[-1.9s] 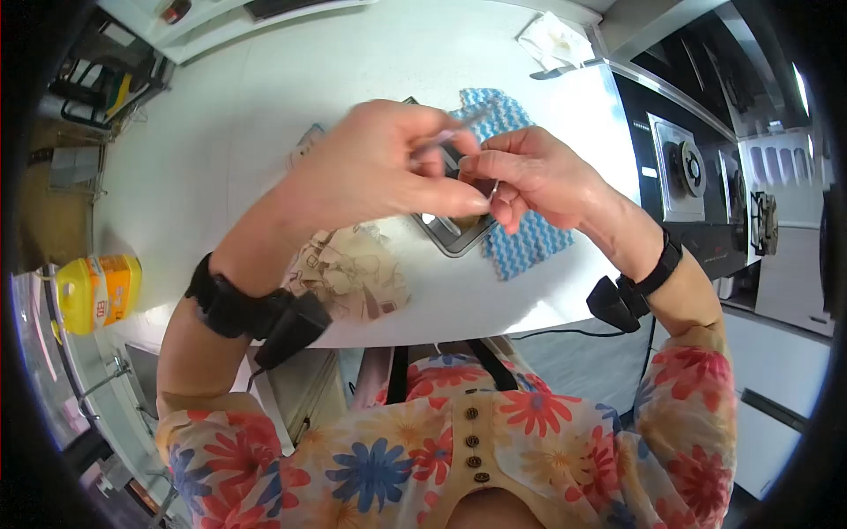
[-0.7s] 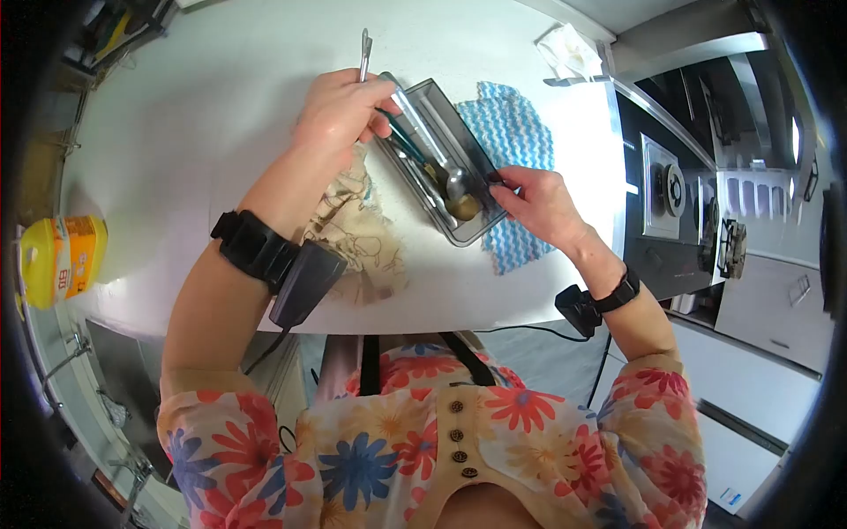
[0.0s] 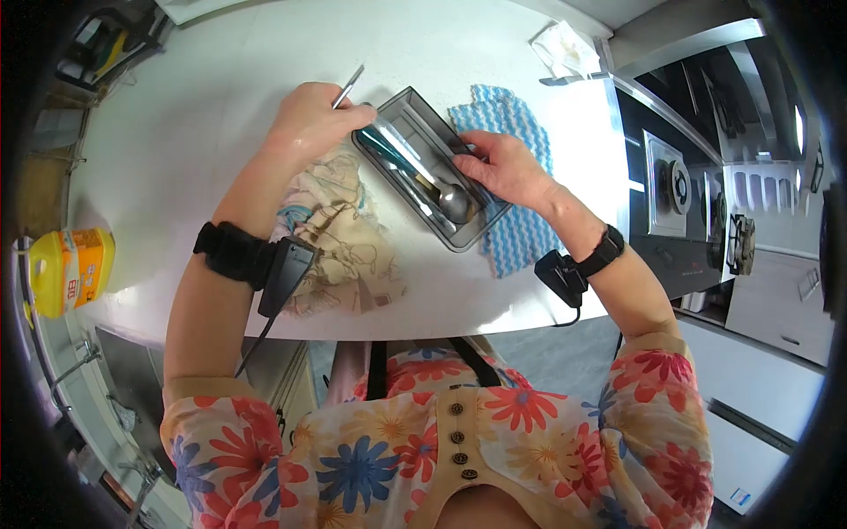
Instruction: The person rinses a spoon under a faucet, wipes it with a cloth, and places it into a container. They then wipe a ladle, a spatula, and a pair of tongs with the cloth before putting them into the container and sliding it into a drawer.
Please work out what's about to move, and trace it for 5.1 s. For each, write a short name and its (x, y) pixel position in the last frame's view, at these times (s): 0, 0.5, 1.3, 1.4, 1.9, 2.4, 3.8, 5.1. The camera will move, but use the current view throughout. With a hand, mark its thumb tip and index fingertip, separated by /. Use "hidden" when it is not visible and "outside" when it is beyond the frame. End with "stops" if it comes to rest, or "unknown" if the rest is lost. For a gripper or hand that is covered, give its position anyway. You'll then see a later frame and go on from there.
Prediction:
smoky gray plastic drawer tray: (431, 169) (417, 117) (434, 108) (438, 113) (424, 112) (418, 115) (403, 102) (175, 48)
long silver spoon: (418, 168) (418, 103) (446, 52) (455, 57) (409, 58) (350, 104) (374, 109) (164, 61)
gold spoon with teal handle: (410, 172) (408, 100) (437, 53) (440, 47) (407, 77) (335, 116) (383, 118) (183, 71)
small slim steel utensil: (347, 87) (344, 135) hidden hidden hidden hidden (292, 143) hidden
short silver spoon: (412, 194) hidden hidden hidden (428, 87) hidden (401, 82) (225, 40)
blue and white zigzag cloth: (511, 179) (511, 179) (511, 179) (511, 179) (511, 179) (511, 179) (511, 179) (414, 83)
left hand: (369, 115)/(344, 125) (367, 155)/(354, 168) (436, 79)/(416, 65) (444, 86)/(425, 74) (415, 62)/(392, 56) (365, 90)/(355, 110) (335, 151)/(316, 137) (196, 66)/(201, 78)
right hand: (457, 161)/(459, 144) (428, 149)/(453, 123) (421, 139)/(421, 151) (421, 141)/(421, 152) (433, 141)/(427, 156) (401, 128)/(397, 113) (447, 98)/(432, 117) (372, 55)/(376, 50)

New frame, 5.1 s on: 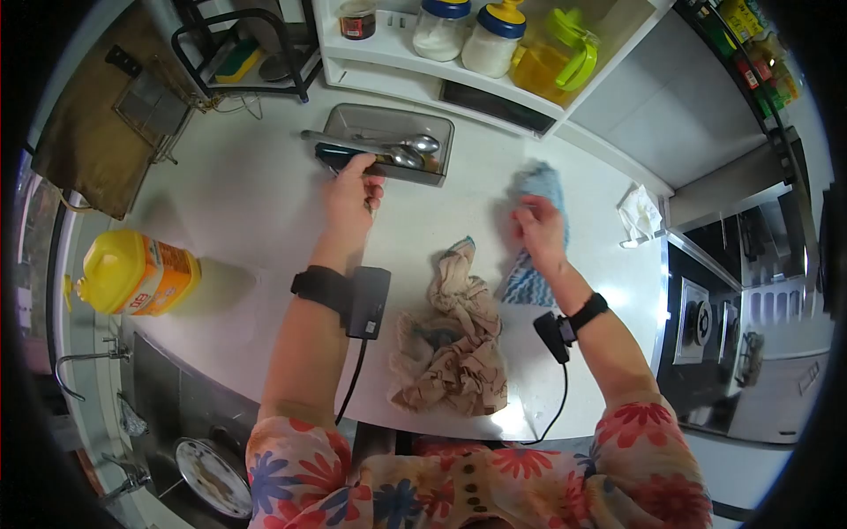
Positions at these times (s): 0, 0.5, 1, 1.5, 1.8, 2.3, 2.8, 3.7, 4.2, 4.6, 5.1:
smoky gray plastic drawer tray: (386, 143) (378, 93) (387, 81) (432, 61) (432, 61) (432, 61) (432, 61) (389, 73) (384, 80) stops
long silver spoon: (365, 147) (364, 90) (380, 72) (427, 60) (427, 60) (427, 60) (427, 60) (382, 55) (370, 55) stops
gold spoon with teal handle: (360, 156) (344, 105) (343, 82) hidden hidden hidden hidden (355, 65) stops
small slim steel utensil: hidden hidden (330, 91) (393, 45) (414, 73) (414, 82) hidden hidden hidden hidden hidden
short silver spoon: (401, 142) (393, 95) (400, 78) hidden hidden hidden hidden hidden hidden hidden hidden
blue and white zigzag cloth: (537, 235) (559, 231) stops
left hand: (370, 156)/(370, 169) (352, 100)/(355, 112) (370, 78)/(368, 97) (385, 50)/(388, 47) (403, 77)/(405, 72) (401, 80)/(389, 82) (381, 79)/(374, 78) (381, 72)/(384, 84) (332, 54)/(319, 62) (328, 56)/(319, 57) (329, 59)/(324, 51)
right hand: (520, 209)/(520, 202) (530, 223)/(530, 218) stops

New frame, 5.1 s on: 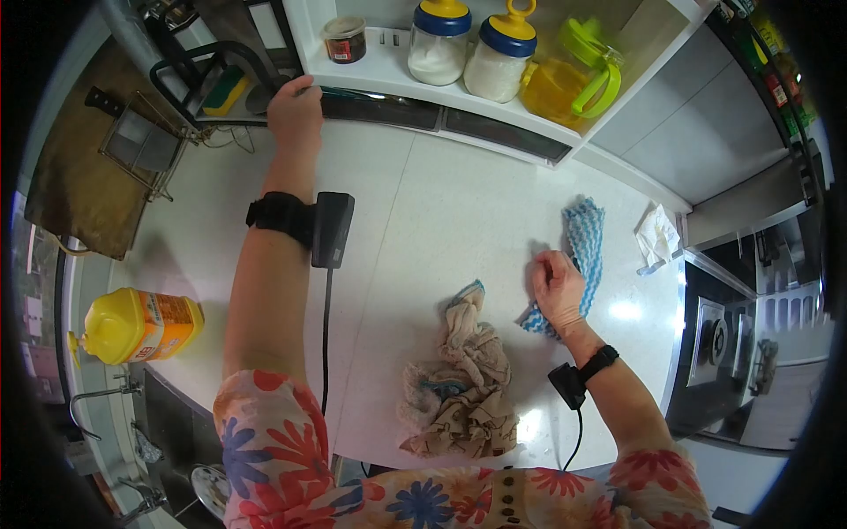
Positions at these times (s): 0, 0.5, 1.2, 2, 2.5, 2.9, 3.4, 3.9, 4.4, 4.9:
smoky gray plastic drawer tray: (380, 108) (380, 108) (380, 108) (380, 108) (380, 108) (378, 110) (379, 109) (396, 118) stops
blue and white zigzag cloth: (576, 263) (576, 263) (576, 263) (576, 263) (576, 263) (576, 263) (576, 263) (576, 263) (580, 283) (579, 282)
beige cloth with blue trim: (462, 349) (462, 349) (462, 349) (462, 349) (462, 349) (462, 349) (462, 349) (462, 349) (475, 360) (503, 391)
tan cloth with brown pattern: (463, 426) (463, 426) (463, 426) (463, 426) (463, 426) (463, 426) (463, 426) (463, 426) (488, 439) (515, 463)
left hand: (317, 89)/(311, 79) (324, 84)/(319, 83) (324, 94)/(318, 89) (322, 94)/(311, 92) (328, 87)/(312, 92) (350, 98)/(330, 100) (350, 97)/(334, 96) (368, 141)/(352, 131) (470, 412)/(486, 385) (516, 281)/(504, 250)
right hand: (542, 263)/(542, 261) (542, 264)/(542, 261) (542, 263)/(542, 261) (543, 264)/(543, 262) (542, 264)/(542, 260) (541, 263)/(542, 260) (542, 264)/(542, 261) (542, 265)/(541, 262) (547, 281)/(544, 273) (557, 310)/(574, 271)

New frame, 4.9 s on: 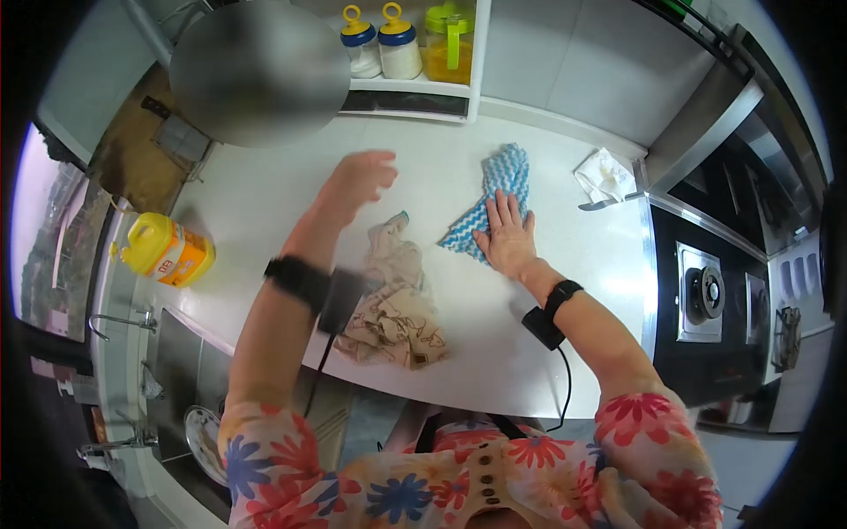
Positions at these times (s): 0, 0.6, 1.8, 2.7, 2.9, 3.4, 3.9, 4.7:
smoky gray plastic drawer tray: (422, 104) (423, 105) (414, 132) (467, 243) (470, 248) (461, 258) (456, 255) (282, 297)
beige cloth with blue trim: (392, 267) (392, 267) (392, 267) (392, 267) (392, 267) (392, 267) (392, 267) (374, 282)
teal peeler and red packet bundle: hidden hidden (417, 130) (471, 243) (477, 249) (529, 277) (560, 283) (529, 317)
left hand: (389, 174)/(391, 163) (416, 94)/(420, 99) (408, 146)/(411, 144) (479, 268)/(470, 267) (482, 275)/(472, 273) (463, 281)/(448, 275) (447, 284)/(442, 267) (266, 325)/(269, 323)
right hand: (477, 232)/(493, 200) (476, 232)/(491, 200) (478, 233)/(492, 200) (481, 275)/(495, 247) (484, 279)/(501, 254) (536, 288)/(531, 288) (562, 298)/(574, 275) (408, 310)/(408, 293)

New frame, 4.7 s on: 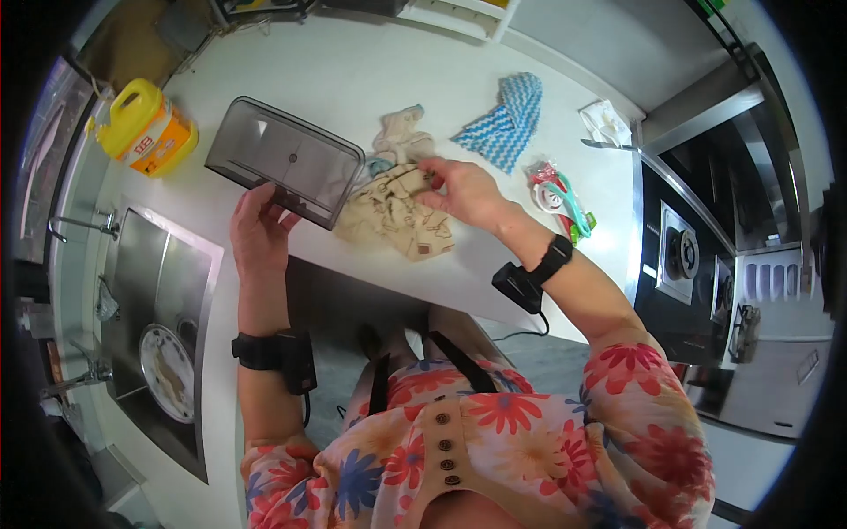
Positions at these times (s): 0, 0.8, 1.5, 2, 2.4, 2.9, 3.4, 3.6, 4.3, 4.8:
smoky gray plastic drawer tray: (286, 161) (268, 190) (286, 197) (294, 207) (267, 204) (318, 240) (276, 248) (316, 245) (250, 216) (245, 157)
beige cloth with blue trim: (397, 152) (395, 146) (307, 173) (317, 252) (358, 183) (314, 178) (291, 227) (302, 172) (306, 246) (288, 207)
tan cloth with brown pattern: (404, 214) (414, 224) (321, 264) stops
left hand: (266, 187)/(269, 187) (248, 214)/(246, 201) (288, 218)/(273, 194) (276, 219)/(267, 188) (244, 204)/(248, 188) (296, 235)/(306, 212) (259, 239)/(271, 216) (295, 231)/(306, 216) (240, 206)/(251, 196) (253, 182)/(252, 174)
right hand: (426, 189)/(426, 174) (411, 154)/(419, 143) (273, 184)/(260, 168) (313, 252)/(304, 245) (495, 122)/(456, 100) (305, 182)/(311, 164) (304, 275)/(306, 237) (305, 181)/(307, 162) (303, 251)/(313, 257) (290, 202)/(292, 201)

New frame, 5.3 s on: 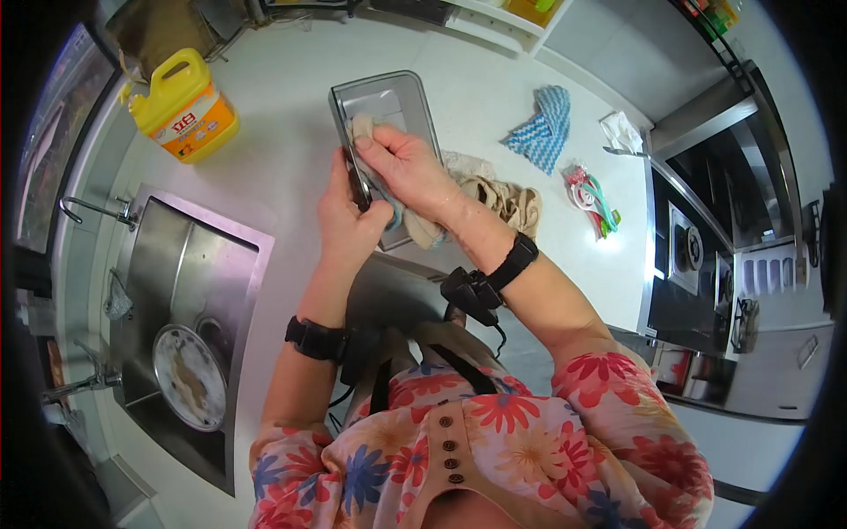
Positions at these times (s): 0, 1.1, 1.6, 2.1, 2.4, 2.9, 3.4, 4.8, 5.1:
smoky gray plastic drawer tray: (386, 156) (423, 194) (441, 193) (449, 195) (454, 204) (445, 199) (437, 183) (364, 180) (389, 175)
beige cloth with blue trim: (394, 192) (463, 187) (517, 158) (514, 188) (525, 180) (515, 154) (476, 191) (520, 147) (520, 147)
small white cloth: (463, 169) (463, 169) (463, 169) (463, 169) (463, 169) (463, 169) hidden (452, 160) (360, 204)
left hand: (380, 197)/(342, 145) (364, 206)/(372, 127) (426, 226)/(407, 179) (433, 235)/(413, 198) (435, 239)/(414, 201) (412, 246)/(390, 210) (424, 237)/(393, 201) (358, 235)/(321, 211) (389, 233)/(352, 203)
right hand: (361, 144)/(351, 149) (463, 217)/(440, 201) (460, 181)/(460, 183) (455, 238)/(459, 233) (487, 178)/(491, 182) (519, 125)/(512, 131) (410, 217)/(413, 208) (457, 145)/(455, 135) (355, 231)/(362, 201)

